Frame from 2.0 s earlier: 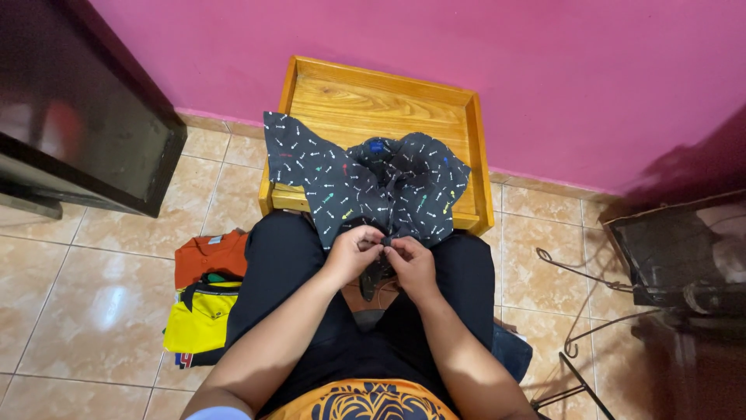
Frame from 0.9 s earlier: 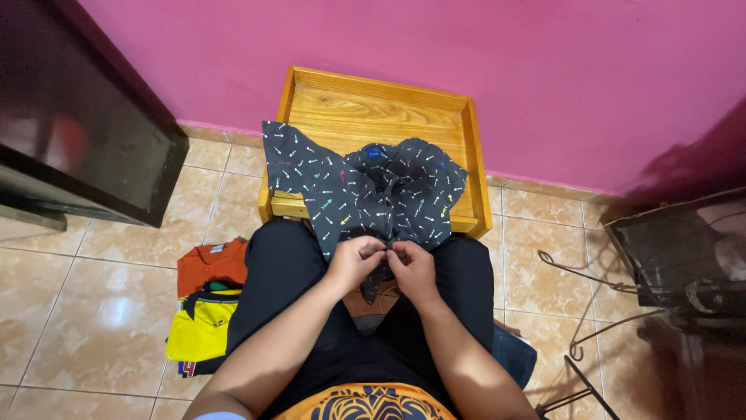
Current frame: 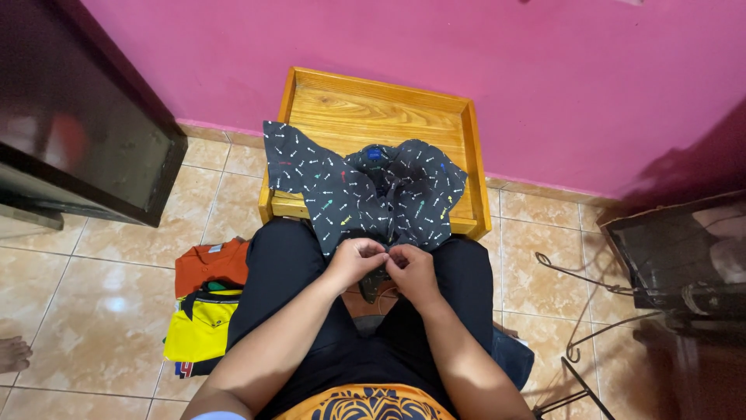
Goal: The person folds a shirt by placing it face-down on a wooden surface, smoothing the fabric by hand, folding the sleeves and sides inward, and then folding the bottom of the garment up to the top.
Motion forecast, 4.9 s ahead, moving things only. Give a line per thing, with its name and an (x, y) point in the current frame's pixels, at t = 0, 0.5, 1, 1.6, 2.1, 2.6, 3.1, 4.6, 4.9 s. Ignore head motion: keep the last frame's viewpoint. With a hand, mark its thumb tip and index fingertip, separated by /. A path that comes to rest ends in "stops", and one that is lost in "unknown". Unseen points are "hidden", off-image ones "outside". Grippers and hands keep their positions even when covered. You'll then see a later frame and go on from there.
left hand: (388, 258)/(387, 252) (385, 253)/(385, 250) (384, 253)/(385, 248) (386, 256)/(387, 251) (381, 250)/(383, 250) (384, 252)/(384, 250) (380, 255)/(380, 248) (380, 246)/(380, 248) (379, 244)/(382, 239)

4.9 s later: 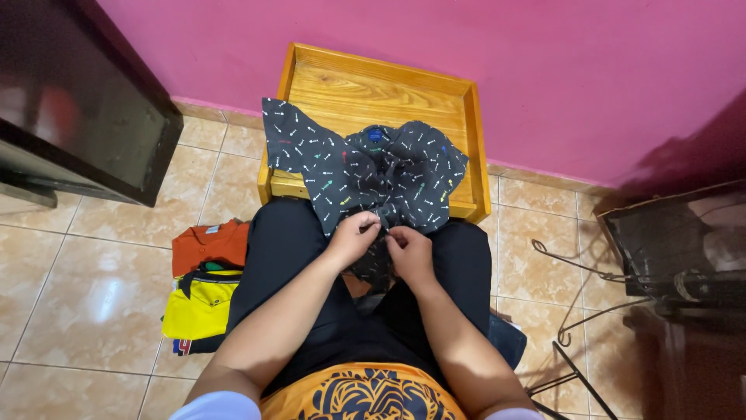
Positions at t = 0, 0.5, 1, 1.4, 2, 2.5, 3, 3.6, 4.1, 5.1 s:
left hand: (379, 226)/(382, 221) (380, 242)/(381, 234) (371, 223)/(369, 217) (380, 232)/(381, 224) (386, 244)/(390, 236) (377, 237)/(380, 230) (381, 246)/(383, 237) stops
right hand: (389, 238)/(389, 232) (404, 229)/(402, 223) (381, 241)/(382, 241) (380, 246)/(380, 249) (385, 246)/(387, 249) (385, 242)/(387, 245) (384, 245)/(387, 250) (388, 250)/(391, 253) (386, 246)/(389, 249) (388, 245)/(389, 247)

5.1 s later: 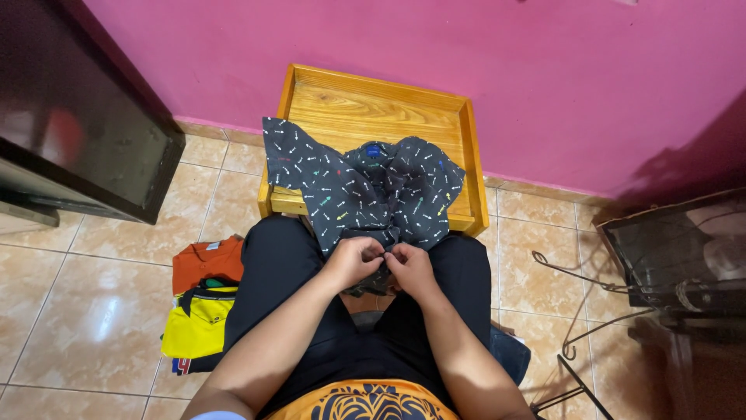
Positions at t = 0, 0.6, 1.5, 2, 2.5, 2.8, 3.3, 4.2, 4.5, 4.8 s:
right hand: (387, 257)/(388, 259) (387, 257)/(384, 257) (384, 260)/(385, 261) (381, 260)/(384, 258) (384, 257)/(384, 256) (384, 257)/(385, 255) (383, 258)/(384, 256) (387, 256)/(387, 254) (392, 252)/(389, 252) (396, 245)/(395, 244)

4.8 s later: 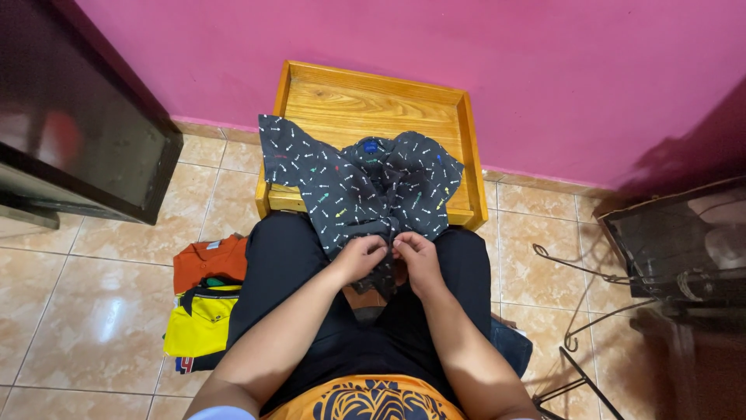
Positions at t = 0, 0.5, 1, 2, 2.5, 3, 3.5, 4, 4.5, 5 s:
left hand: (387, 250)/(389, 250) (399, 265)/(396, 264) (388, 238)/(389, 240) (368, 224)/(374, 221) (396, 248)/(392, 230) (369, 247)/(370, 241) (382, 259)/(382, 252) (359, 238)/(362, 232) (373, 264)/(377, 261) (362, 261)/(366, 255)
right hand: (395, 241)/(394, 240) (400, 237)/(399, 233) (383, 246)/(389, 233) (399, 241)/(396, 238) (417, 237)/(413, 236) (438, 234)/(432, 237) (383, 258)/(379, 256) (381, 253)/(389, 250) (381, 248)/(382, 253) (403, 230)/(402, 229)

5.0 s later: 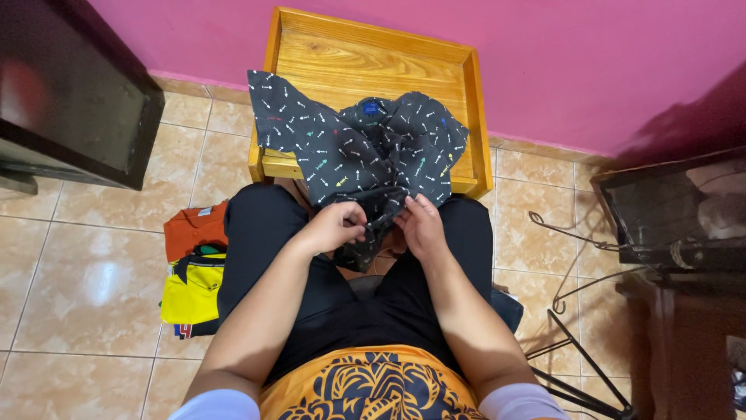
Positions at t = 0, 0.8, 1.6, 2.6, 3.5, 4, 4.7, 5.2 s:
left hand: (363, 230)/(367, 224) (375, 202)/(381, 197) (345, 180)/(350, 173) (334, 176)/(328, 169) (333, 176)/(330, 166) (360, 237)/(365, 225) (381, 254)/(377, 236) (383, 226)/(374, 221)
right hand: (405, 198)/(404, 196) (374, 222)/(384, 218) (387, 212)/(387, 205) (391, 229)/(388, 225) (387, 222)/(384, 223) (399, 210)/(397, 211) (417, 197)/(414, 199) (408, 203)/(407, 202)

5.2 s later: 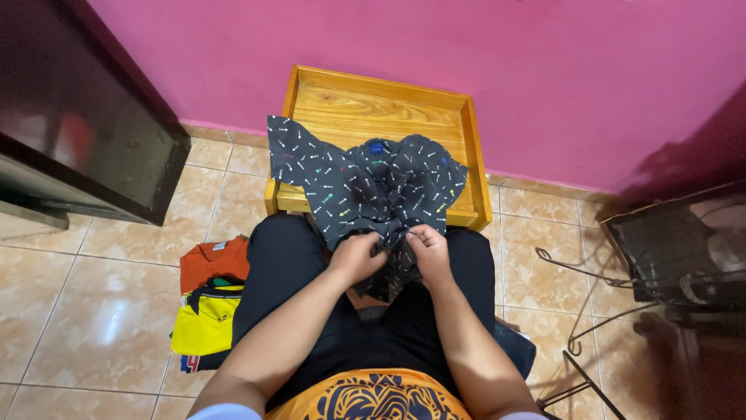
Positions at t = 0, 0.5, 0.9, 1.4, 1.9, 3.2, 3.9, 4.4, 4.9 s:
left hand: (386, 256)/(378, 251) (375, 226)/(378, 220) (373, 229)/(371, 225) (386, 247)/(389, 220) (382, 242)/(386, 220) (382, 241)/(391, 236) (382, 245)/(386, 241) stops
right hand: (410, 234)/(409, 233) (390, 255)/(390, 250) (378, 270)/(380, 265) (380, 250)/(384, 255) (388, 249)/(389, 248) (389, 246)/(388, 244) (386, 249)/(386, 244) (389, 249)/(385, 244) (389, 253)/(387, 251)

